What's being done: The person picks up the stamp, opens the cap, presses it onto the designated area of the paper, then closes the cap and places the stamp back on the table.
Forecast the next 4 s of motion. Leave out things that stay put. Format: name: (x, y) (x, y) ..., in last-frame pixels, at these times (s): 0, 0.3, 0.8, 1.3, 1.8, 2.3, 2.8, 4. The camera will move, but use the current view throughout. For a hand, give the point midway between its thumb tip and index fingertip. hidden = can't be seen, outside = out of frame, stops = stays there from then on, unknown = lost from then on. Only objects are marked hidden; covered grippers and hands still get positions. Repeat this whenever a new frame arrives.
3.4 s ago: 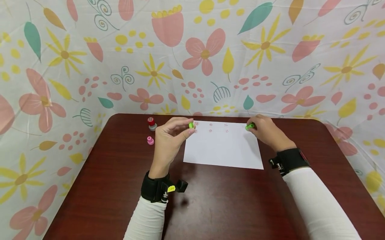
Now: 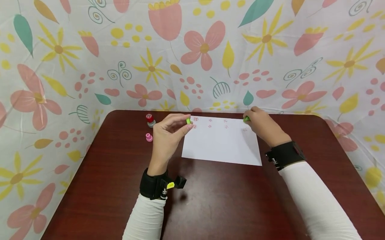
green stamp: (247, 119) (244, 115) (238, 122) (227, 130) (221, 133) (220, 134) (218, 133) (176, 131)
green stamp cap: (188, 121) (193, 123) (201, 126) (208, 129) (213, 132) (213, 133) (211, 135) hidden
left hand: (197, 121) (201, 123) (208, 126) (216, 129) (220, 132) (221, 134) (221, 134) (183, 131)
right hand: (251, 121) (249, 118) (243, 125) (233, 132) (226, 135) (224, 136) (224, 132) (231, 128)

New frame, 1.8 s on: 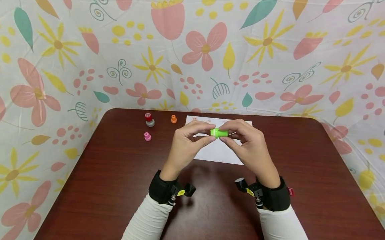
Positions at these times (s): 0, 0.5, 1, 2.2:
green stamp: (221, 133) (220, 135) (218, 134) (175, 130)
left hand: (220, 133) (221, 135) (221, 135) (182, 131)
right hand: (226, 136) (224, 137) (224, 133) (231, 129)

